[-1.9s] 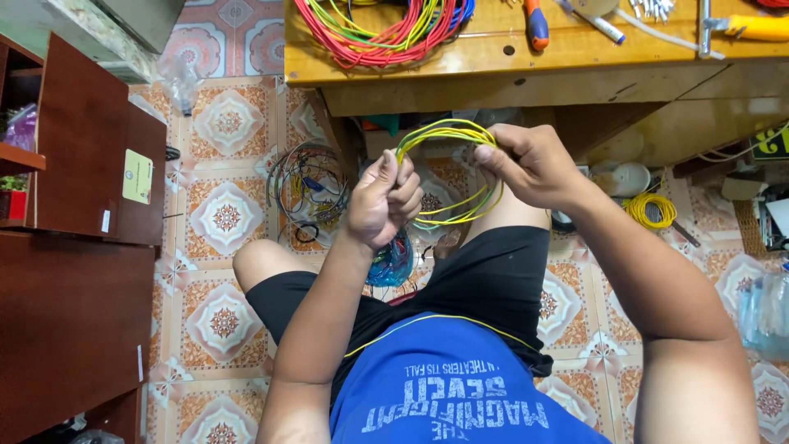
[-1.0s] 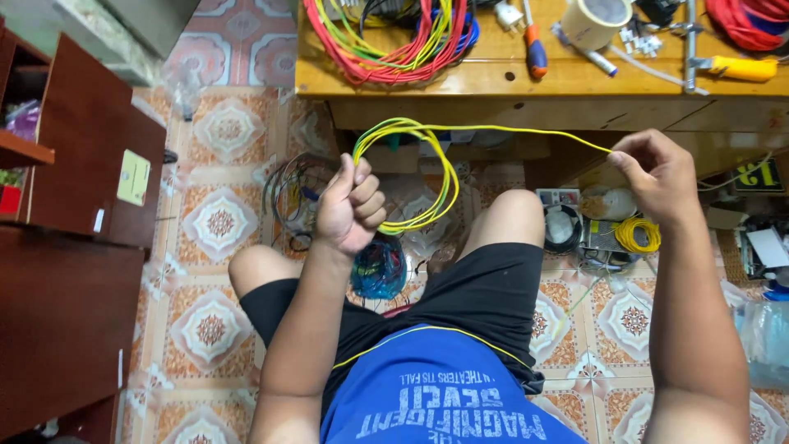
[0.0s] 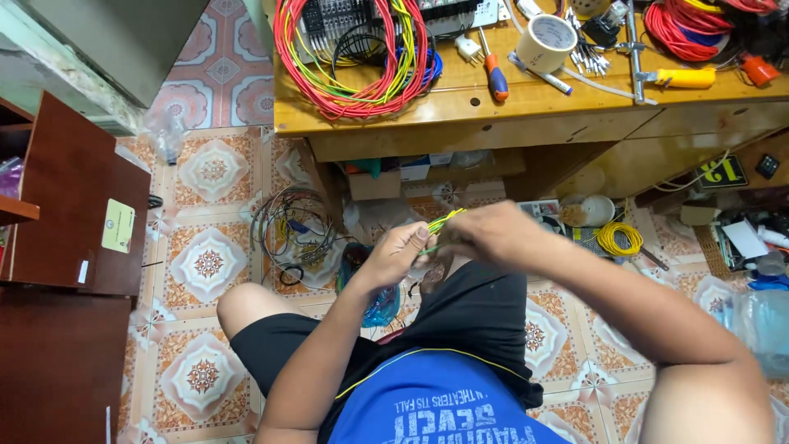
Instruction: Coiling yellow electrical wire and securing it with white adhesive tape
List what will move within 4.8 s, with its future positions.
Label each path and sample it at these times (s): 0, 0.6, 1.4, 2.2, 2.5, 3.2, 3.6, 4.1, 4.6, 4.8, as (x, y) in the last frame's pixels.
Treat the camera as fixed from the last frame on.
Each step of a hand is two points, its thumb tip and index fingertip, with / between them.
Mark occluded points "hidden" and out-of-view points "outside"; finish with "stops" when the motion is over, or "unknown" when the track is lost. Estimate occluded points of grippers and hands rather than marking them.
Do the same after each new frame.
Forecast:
yellow-green wire coil: (441, 228) (403, 258) (393, 219) (432, 225) (436, 224) (434, 257) (442, 264) (466, 264) (449, 242) (457, 245)
left hand: (427, 225)/(427, 255) (377, 228)/(374, 256) (336, 201)/(352, 223) (406, 221)/(421, 244) (421, 214)/(431, 240) (408, 212)/(432, 204) (427, 232)/(438, 208) (441, 245)/(460, 261) (443, 231)/(463, 233) (450, 220)/(460, 244)
right hand: (447, 250)/(457, 238) (535, 169)/(525, 162) (533, 197)/(543, 199) (430, 267)/(425, 263) (428, 258)/(436, 254) (425, 244)/(425, 236) (436, 240)/(438, 237) (462, 237)/(460, 241) (461, 220)/(460, 221) (456, 219)/(455, 220)

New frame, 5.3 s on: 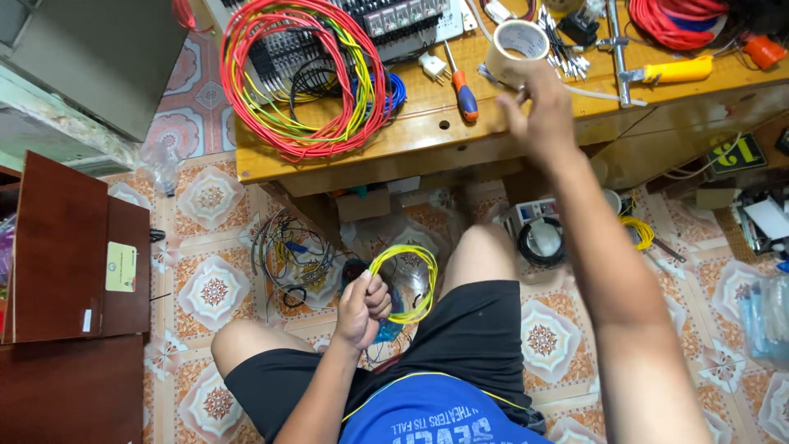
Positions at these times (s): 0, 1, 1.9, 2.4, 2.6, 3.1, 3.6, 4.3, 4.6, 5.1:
yellow-green wire coil: (403, 284) (400, 287) (380, 281) (381, 283) (382, 283) (377, 285) (381, 284) (367, 280) (365, 274) (395, 250)
roll of white tape: (518, 52) (452, 211) (419, 290) (418, 291) (418, 292) (419, 287) (416, 289) (408, 288) (400, 290) (407, 282)
strip of white tape: hidden hidden hidden hidden hidden hidden hidden hidden (418, 291) (429, 260)
left hand: (368, 272)/(369, 293) (397, 310)/(395, 280) (421, 316)/(414, 318) (423, 319)/(414, 317) (424, 321)/(416, 321) (422, 313)/(411, 313) (417, 312)/(407, 314) (407, 292)/(391, 307) (408, 287)/(381, 305) (416, 274)/(396, 287)
right hand: (503, 97)/(502, 69) (469, 235)/(477, 181) (432, 284)/(429, 256) (436, 271)/(431, 263) (436, 271)/(432, 268) (441, 268)/(440, 276) (429, 274)/(433, 268) (424, 271)/(427, 274) (424, 277)/(423, 280) (436, 242)/(435, 225)

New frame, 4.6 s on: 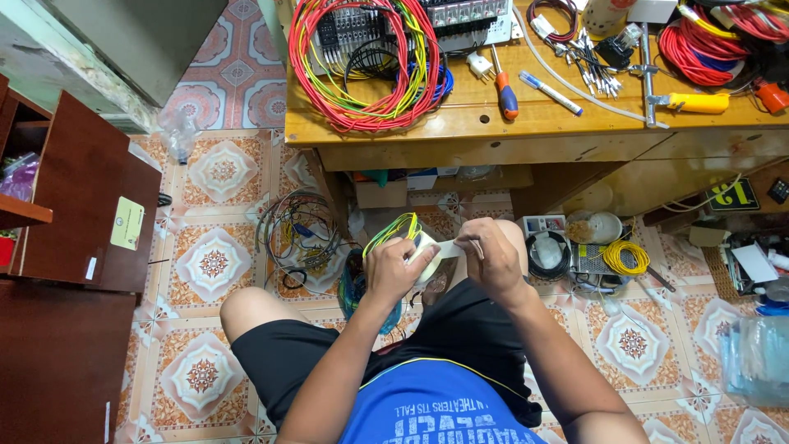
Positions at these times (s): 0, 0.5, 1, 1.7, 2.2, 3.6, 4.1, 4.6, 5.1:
yellow-green wire coil: (393, 233) (425, 213) (411, 196) (426, 204) (439, 192) (434, 194) (403, 197) (414, 205) (435, 249)
roll of white tape: (423, 255) (430, 249) (432, 229) (440, 238) (436, 235) (435, 239) (529, 129) (561, 66) (563, 70)
strip of white tape: (450, 249) (459, 224) (469, 223) (464, 227) (456, 224) (488, 190) (602, 38) (595, 2) (418, 195)
left hand: (434, 250)/(405, 265) (444, 238)/(421, 250) (453, 229)/(422, 234) (444, 234)/(436, 237) (433, 223)/(431, 235) (427, 222)/(426, 240) (408, 220)/(398, 244) (401, 222)/(391, 249) (406, 216)/(401, 258)
right hand: (458, 235)/(456, 239) (470, 206)/(471, 190) (462, 234)/(457, 193) (454, 228)/(453, 225) (446, 222)/(445, 220) (456, 238)/(510, 186) (563, 103)/(613, 45) (577, 48)/outside (436, 236)/(420, 196)

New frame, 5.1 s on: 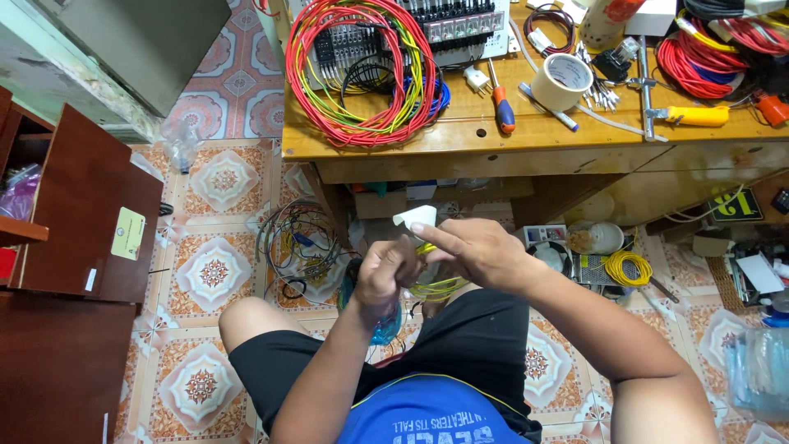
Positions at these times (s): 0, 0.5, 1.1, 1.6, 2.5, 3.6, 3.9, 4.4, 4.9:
yellow-green wire coil: (434, 271) (446, 270) (446, 267) (444, 250) (441, 234) (452, 259) (455, 262) (456, 260) (465, 262)
strip of white tape: (415, 218) (448, 202) (461, 196) (478, 179) (543, 186) (481, 224) (480, 225) (474, 227) (473, 218)
left hand: (404, 238)/(400, 279) (421, 243)/(439, 239) (436, 240)/(442, 236) (428, 222)/(434, 221) (433, 211)/(437, 216) (443, 228)/(454, 223) (451, 246)/(456, 238) (460, 245)/(452, 238) (459, 241)/(459, 240)
right hand: (434, 259)/(418, 220) (448, 243)/(459, 192) (449, 242)/(477, 181) (457, 216)/(497, 162) (524, 194)/(541, 173) (489, 240)/(462, 216) (492, 240)/(461, 219) (497, 238)/(460, 202) (486, 181)/(476, 152)

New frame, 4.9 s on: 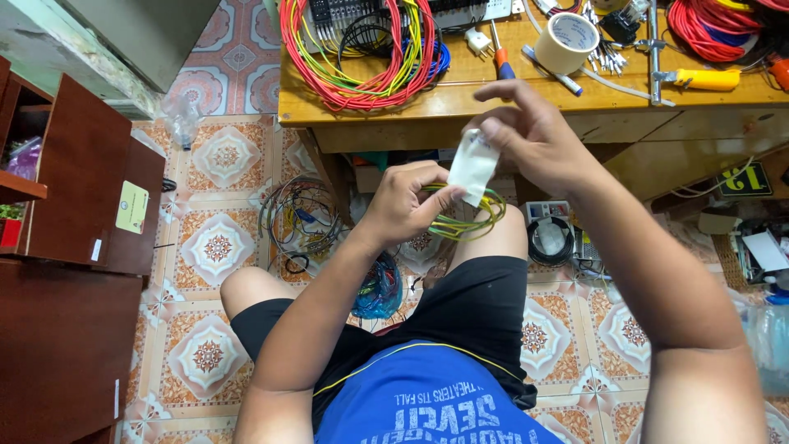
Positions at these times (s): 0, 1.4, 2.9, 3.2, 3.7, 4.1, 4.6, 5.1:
strip of white tape: (472, 166) (451, 157) (468, 178) (469, 177) (466, 183) (469, 184) (475, 190) (485, 193)
left hand: (458, 190)/(458, 190) (427, 172)/(417, 156) (464, 172)/(446, 164) (469, 168)/(462, 134) (459, 164)/(468, 163) (464, 165)/(470, 163) (461, 168)/(470, 170) (461, 175)/(473, 175)
right hand: (486, 127)/(477, 98) (461, 166)/(471, 160) (483, 165)/(481, 168) (485, 159)/(479, 171) (485, 172)/(479, 165) (485, 173)/(474, 162) (489, 182)/(480, 172) (491, 182)/(482, 175)

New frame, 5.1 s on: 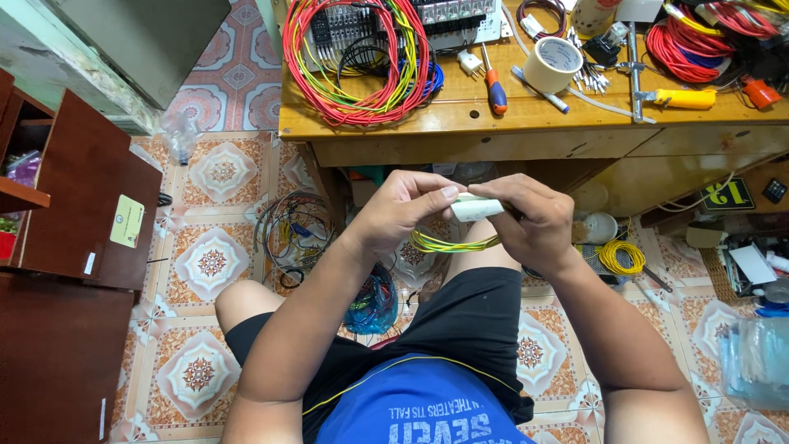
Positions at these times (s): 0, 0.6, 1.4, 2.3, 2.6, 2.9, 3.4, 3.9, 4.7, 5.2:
yellow-green wire coil: (454, 227) (465, 226) (463, 214) (471, 213) (467, 215) (458, 218) (454, 233) (462, 240) (459, 230) (448, 237)
strip of white tape: (476, 207) (478, 196) (472, 183) (469, 174) (458, 172) (457, 183) (455, 213) (468, 213) (456, 189) (446, 203)
left hand: (453, 190)/(464, 190) (464, 202)/(467, 184) (466, 188)/(462, 189) (463, 186)/(471, 181) (456, 173)/(457, 167) (454, 172)/(446, 171) (446, 194)/(445, 215) (457, 202)/(476, 194) (446, 181)/(453, 171) (443, 199)/(446, 197)
right hand: (481, 197)/(473, 190) (473, 197)/(472, 183) (475, 184)/(477, 191) (480, 171)/(495, 169) (468, 179)/(470, 172) (468, 182)/(471, 171) (471, 205)/(477, 228) (483, 202)/(488, 231) (475, 184)/(476, 181) (462, 205)/(461, 197)

